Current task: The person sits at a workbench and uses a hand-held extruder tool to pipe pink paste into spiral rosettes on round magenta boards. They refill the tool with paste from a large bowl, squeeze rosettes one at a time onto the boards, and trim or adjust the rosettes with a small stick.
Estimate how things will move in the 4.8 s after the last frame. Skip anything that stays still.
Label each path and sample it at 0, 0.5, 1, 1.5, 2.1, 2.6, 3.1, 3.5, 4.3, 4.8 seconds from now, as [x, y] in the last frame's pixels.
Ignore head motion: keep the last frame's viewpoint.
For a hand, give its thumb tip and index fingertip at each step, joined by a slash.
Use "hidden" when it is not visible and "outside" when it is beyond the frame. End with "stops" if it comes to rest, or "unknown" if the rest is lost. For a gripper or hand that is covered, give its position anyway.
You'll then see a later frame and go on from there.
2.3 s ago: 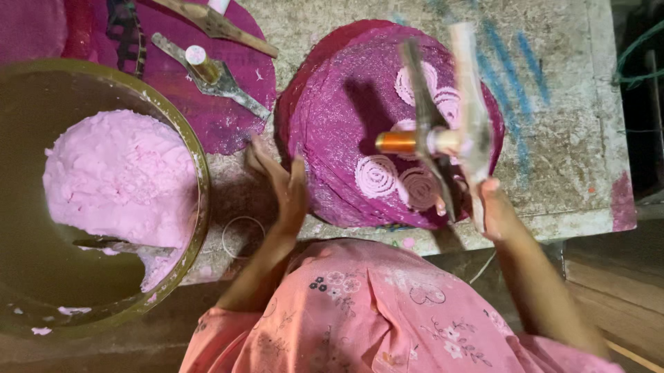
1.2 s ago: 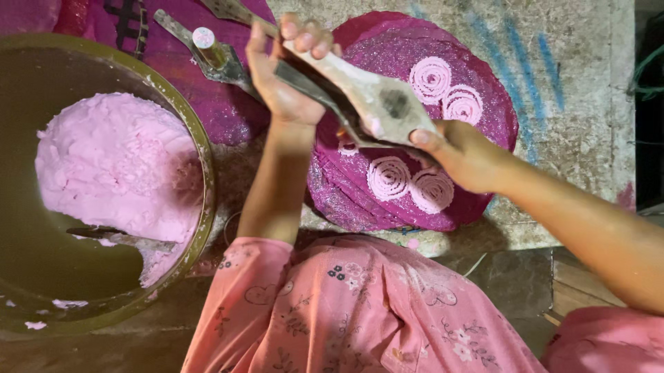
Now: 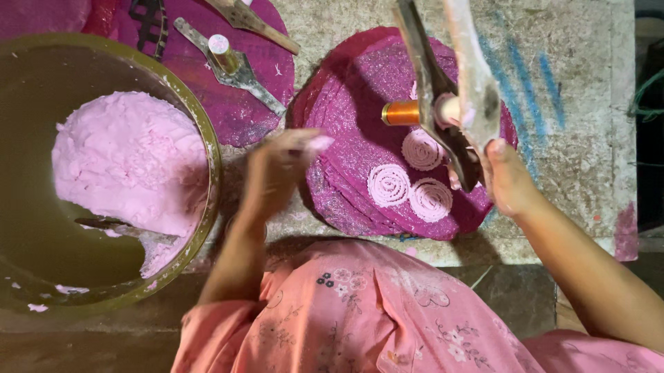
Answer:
dark wooden press handle with orange barrel: [434, 112] [369, 169] [369, 152] [366, 152] [371, 154] [342, 134] [393, 125] [398, 134] [458, 128] [481, 122]
pale wooden press handle with white plunger: [479, 104] [406, 143] [395, 128] [395, 128] [400, 129] [370, 108] [423, 101] [439, 105] [504, 120] [527, 114]
left hand: [309, 150]/[315, 139] [277, 68]/[335, 53] [291, 64]/[314, 78] [280, 61]/[307, 75] [289, 64]/[314, 75] [256, 35]/[285, 49] [323, 28]/[346, 39] outside/[340, 12] [358, 169]/[366, 118] [168, 158]/[176, 126]
right hand: [499, 140]/[453, 136] [440, 163]/[420, 196] [424, 153]/[435, 183] [426, 154]/[436, 184] [431, 154]/[444, 188] [399, 135]/[396, 150] [450, 129]/[445, 141] [479, 139]/[474, 177] [538, 163]/[479, 164] [559, 147]/[475, 165]

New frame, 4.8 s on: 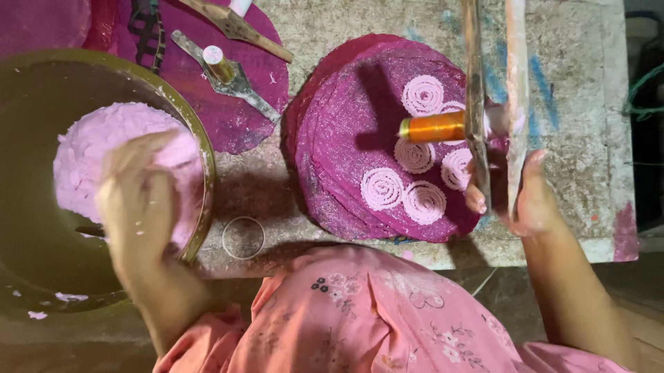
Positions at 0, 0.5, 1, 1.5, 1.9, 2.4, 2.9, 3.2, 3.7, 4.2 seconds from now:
dark wooden press handle with orange barrel: [472, 124] [435, 160] [441, 169] [442, 170] [444, 171] [445, 164] [372, 152] [358, 145] [348, 135] [353, 134]
pale wooden press handle with white plunger: [517, 116] [462, 139] [467, 142] [467, 144] [469, 144] [478, 153] [396, 126] [378, 122] [373, 115] [378, 113]
left hand: [164, 167]/[171, 135] [411, 210]/[412, 175] [411, 222]/[410, 200] [419, 219]/[410, 199] [421, 218]/[416, 199] [427, 228]/[385, 134] [274, 68]/[309, 81] [265, 61]/[295, 83] [256, 47]/[286, 71] [259, 43]/[290, 68]
right hand: [549, 148]/[469, 167] [453, 177]/[427, 224] [456, 184]/[428, 228] [457, 186]/[426, 229] [459, 185]/[427, 227] [475, 178]/[428, 211] [429, 142]/[433, 187] [407, 139]/[410, 151] [398, 132]/[396, 129] [407, 134]/[404, 134]

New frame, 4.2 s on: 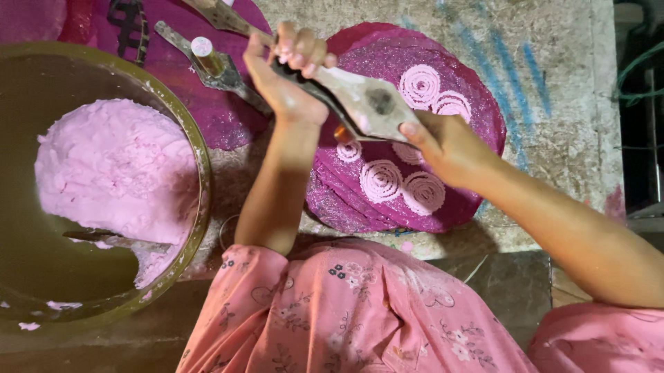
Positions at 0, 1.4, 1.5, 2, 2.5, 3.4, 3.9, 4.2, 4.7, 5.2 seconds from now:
dark wooden press handle with orange barrel: [351, 126] [376, 112] [380, 107] [472, 132] [489, 153] [358, 147] [375, 139] [276, 158] [54, 340] [79, 233]
pale wooden press handle with white plunger: [376, 104] [403, 96] [406, 94] [498, 130] [518, 153] [382, 143] [401, 137] [299, 144] [109, 347] [182, 249]
small pink paste spiral: [349, 150] [349, 150] [349, 150] [344, 140] [347, 131] hidden hidden hidden hidden hidden
left hand: [251, 33]/[284, 58] [319, 76]/[348, 78] [347, 107]/[344, 84] [348, 145]/[361, 124] [350, 134]/[362, 118] [239, 143]/[202, 95] [206, 128]/[159, 78] [176, 140]/[127, 67] [126, 335]/[133, 323] [77, 257]/[110, 239]
right hand: [406, 125]/[402, 124] [431, 123]/[415, 130] [428, 117]/[420, 133] [506, 170]/[464, 180] [518, 198]/[475, 189] [386, 195]/[355, 191] [403, 189]/[368, 186] [301, 202]/[301, 186] [158, 343]/[160, 273] [229, 219]/[207, 210]

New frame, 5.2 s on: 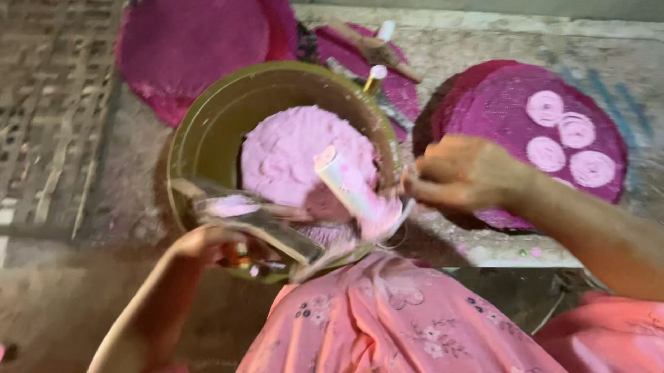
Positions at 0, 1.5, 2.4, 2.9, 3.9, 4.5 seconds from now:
dark wooden press handle with orange barrel: [244, 218] [245, 198] [261, 158] [273, 140] [237, 152] [500, 186]
pale wooden press handle with white plunger: [376, 220] [247, 147] [268, 99] [264, 72] [241, 65] outside
thin metal knife: [290, 216] [383, 240] [326, 151] [327, 159] [308, 197] [308, 197]
left hand: [242, 238]/[262, 227] [273, 191]/[241, 162] [289, 157]/[266, 131] [283, 146]/[266, 127] [255, 162]/[260, 150] [522, 209]/[521, 189]
right hand: [419, 195]/[409, 184] [418, 230]/[394, 229] [372, 174]/[358, 152] [344, 173]/[338, 158] [343, 149]/[320, 136] [651, 215]/outside

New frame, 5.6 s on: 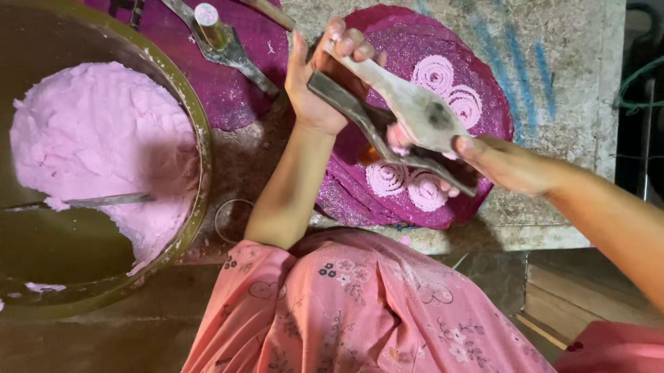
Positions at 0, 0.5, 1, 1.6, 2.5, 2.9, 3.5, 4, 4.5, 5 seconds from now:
dark wooden press handle with orange barrel: [386, 143] [374, 127] [376, 121] [384, 117] [389, 109] [337, 115] [411, 132] [420, 111] [430, 80] [459, 101]
pale wooden press handle with white plunger: [427, 114] [410, 105] [415, 98] [421, 92] [427, 85] [368, 88] [449, 107] [460, 95] [472, 67] [498, 101]
left hand: [292, 36]/[333, 42] [281, 23]/[308, 32] [273, 11]/[308, 22] [289, 14]/[321, 20] outside/[336, 4] [219, 1]/[254, 9] [332, 18]/[362, 29] [391, 58]/[409, 71] [397, 94]/[405, 90] [375, 80]/[384, 72]
right hand: [465, 142]/[440, 180] [436, 131]/[432, 151] [441, 123]/[441, 147] [447, 118]/[451, 147] [453, 112]/[459, 148] [397, 113]/[401, 140] [476, 134]/[475, 169] [488, 127]/[458, 149] [490, 101]/[454, 119] [517, 140]/[462, 116]

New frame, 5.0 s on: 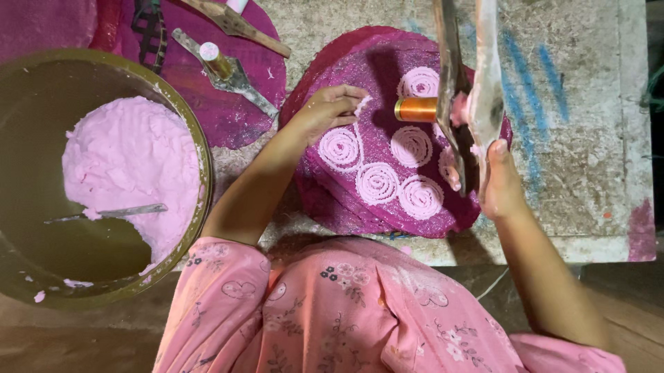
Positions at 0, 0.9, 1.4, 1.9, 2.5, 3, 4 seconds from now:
dark wooden press handle with orange barrel: [448, 109] [362, 159] [222, 159] [219, 162] [220, 161] [203, 175] [356, 125]
pale wooden press handle with white plunger: [488, 106] [389, 148] [218, 194] [199, 198] [202, 196] [182, 215] [406, 105]
left hand: [367, 95]/[378, 87] [283, 176]/[249, 118] [248, 159]/[226, 124] [224, 158]/[205, 135] [229, 157]/[214, 137] [206, 172]/[188, 152] [356, 117]/[336, 32]
right hand: [508, 143]/[457, 124] [420, 193]/[395, 204] [373, 139]/[356, 126] [366, 152]/[371, 144] [366, 135]/[373, 125] [322, 99]/[326, 93] [451, 155]/[413, 135]

